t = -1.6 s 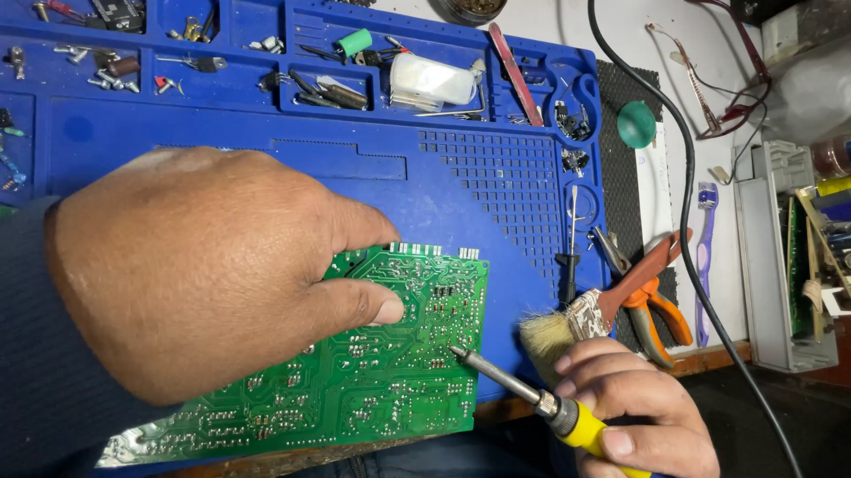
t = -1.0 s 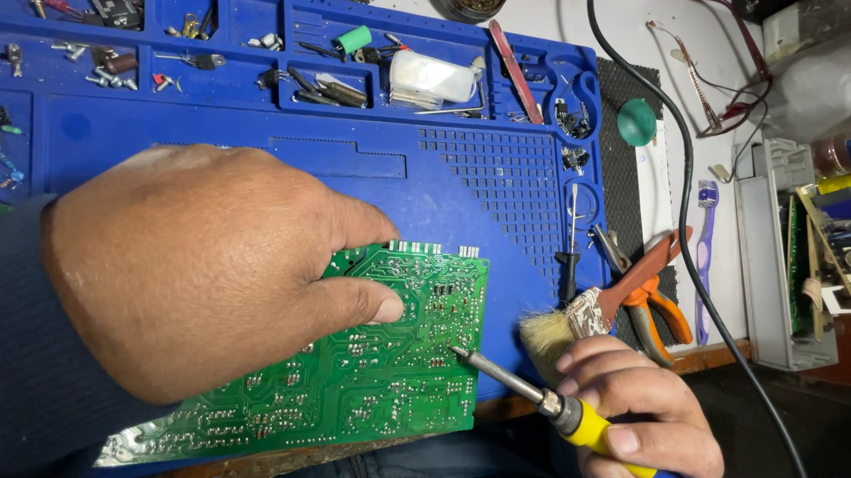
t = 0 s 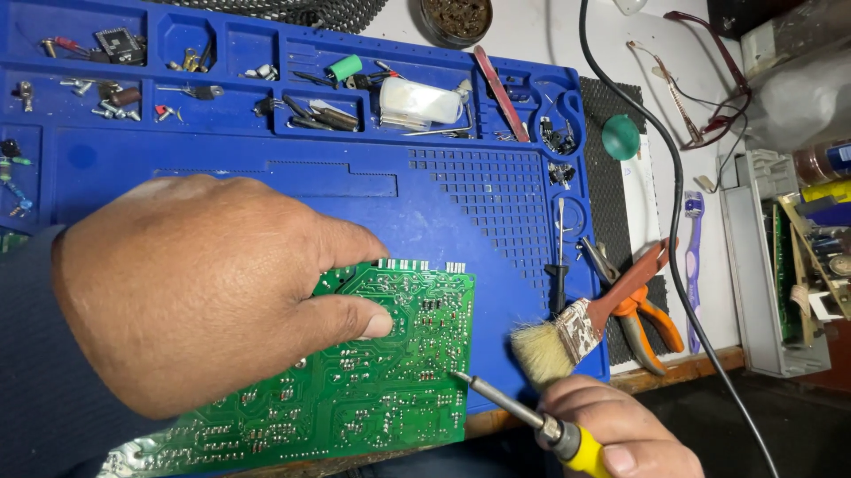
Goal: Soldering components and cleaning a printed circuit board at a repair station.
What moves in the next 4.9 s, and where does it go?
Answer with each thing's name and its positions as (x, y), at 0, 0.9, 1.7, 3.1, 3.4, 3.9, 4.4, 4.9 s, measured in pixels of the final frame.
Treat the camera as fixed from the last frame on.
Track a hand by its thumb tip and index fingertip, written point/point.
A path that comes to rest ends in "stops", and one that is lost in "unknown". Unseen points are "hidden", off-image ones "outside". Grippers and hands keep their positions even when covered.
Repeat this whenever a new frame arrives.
left hand: (378, 317)/(365, 286) (377, 315)/(343, 300) (377, 313)/(352, 295) (377, 309)/(356, 294) (379, 309)/(352, 295) (379, 309)/(354, 294) (380, 308)/(350, 299) (376, 308)/(345, 302)

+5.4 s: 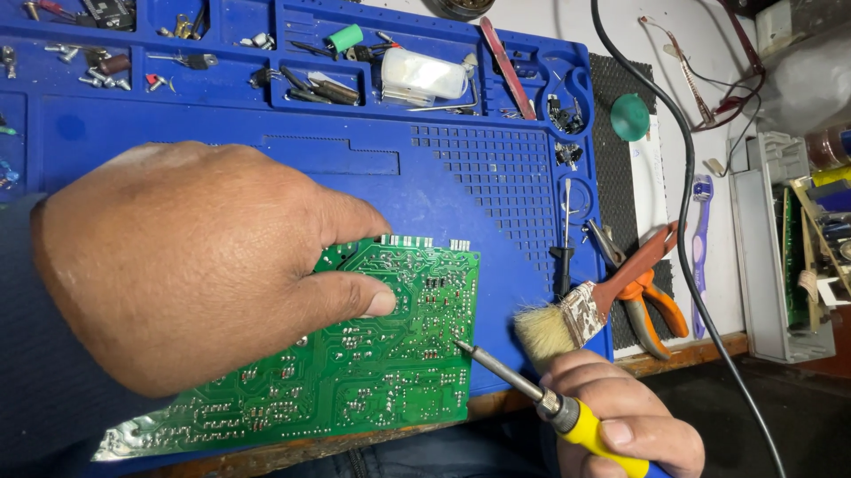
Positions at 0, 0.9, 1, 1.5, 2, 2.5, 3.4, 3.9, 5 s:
left hand: (380, 291)/(340, 283) (379, 294)/(338, 284) (378, 295)/(332, 288) (381, 302)/(367, 259) (383, 304)/(366, 263) (383, 301)/(360, 270) (381, 297)/(371, 252) (377, 293)/(366, 259) (378, 291)/(369, 260)
right hand: (609, 476)/(619, 436) (604, 477)/(610, 436) outside/(607, 436) (620, 448)/(614, 422) (617, 446)/(613, 425) (625, 442)/(617, 421) (617, 464)/(614, 420) (624, 462)/(619, 423) (631, 463)/(621, 424)

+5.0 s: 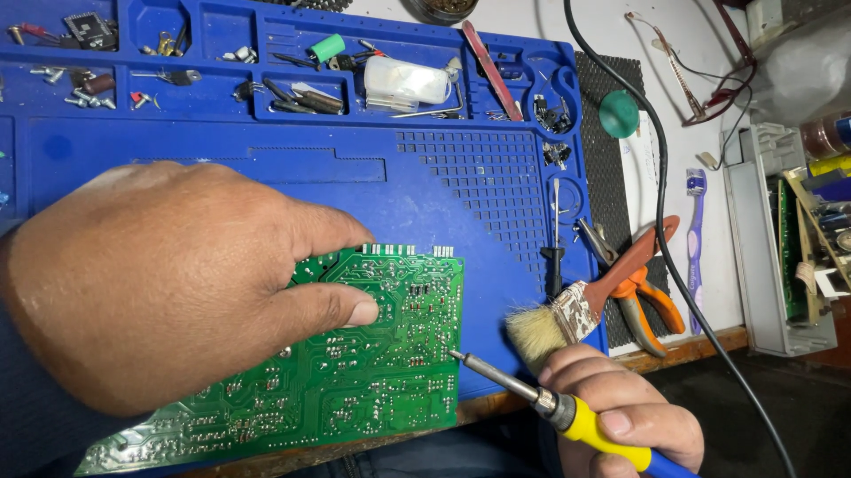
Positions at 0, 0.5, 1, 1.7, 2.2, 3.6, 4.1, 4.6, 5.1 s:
right hand: (622, 468)/(613, 428) (622, 468)/(613, 428) (619, 466)/(613, 428) (625, 448)/(611, 411) (622, 450)/(608, 410) (623, 445)/(611, 403) (630, 446)/(615, 406) (624, 457)/(612, 418) (622, 469)/(612, 431)

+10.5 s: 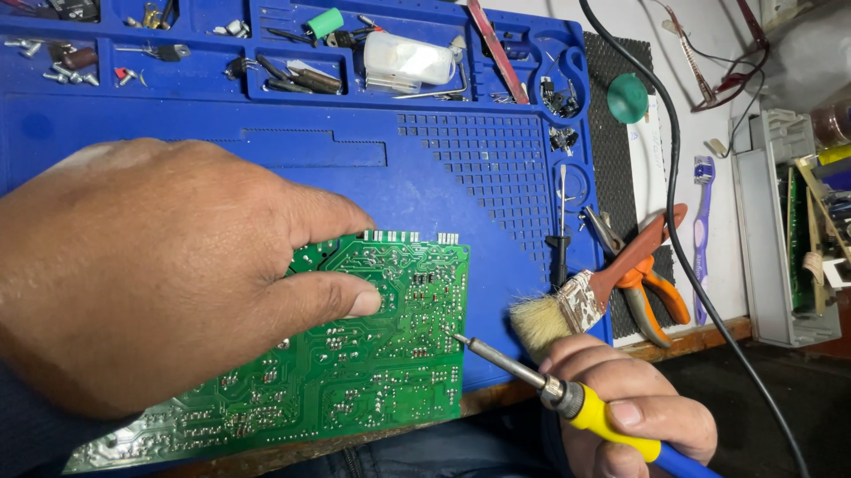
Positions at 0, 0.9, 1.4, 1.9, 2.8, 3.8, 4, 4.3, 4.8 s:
left hand: (364, 292)/(349, 262) (364, 290)/(346, 265) (367, 291)/(357, 250) (374, 294)/(362, 237) (377, 295)/(363, 247) stops
right hand: (631, 461)/(626, 416) (627, 458)/(622, 415) (634, 461)/(616, 419) (637, 433)/(629, 415) (639, 441)/(631, 418) (642, 439)/(628, 415) (648, 442)/(634, 419) (656, 440)/(637, 416) (644, 439)/(632, 419)

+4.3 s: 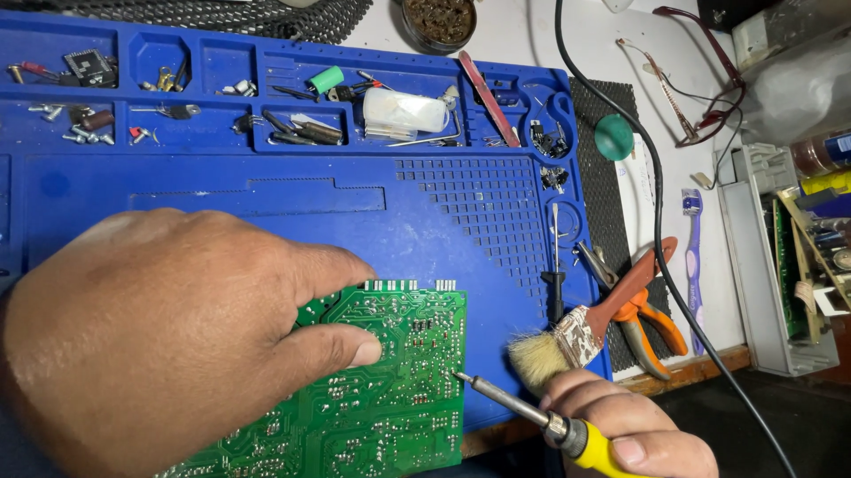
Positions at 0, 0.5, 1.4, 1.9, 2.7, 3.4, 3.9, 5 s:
soldering iron with yellow and blue handle: (572, 436) (567, 437) (563, 435) (562, 434) (565, 435) (568, 427) (587, 423) (475, 200)
left hand: (373, 339)/(357, 295) (371, 338)/(355, 295) (370, 337)/(357, 289) (369, 336)/(355, 291) (371, 335)/(355, 292) (372, 340)/(357, 292) (372, 335)/(360, 288) (413, 427)/(375, 413)
right hand: (645, 475)/(626, 452) (635, 474)/(621, 454) (627, 476)/(621, 455) (625, 475)/(618, 450) outside/(621, 455) (627, 476)/(621, 441) outside/(640, 432) (474, 188)/(474, 197)

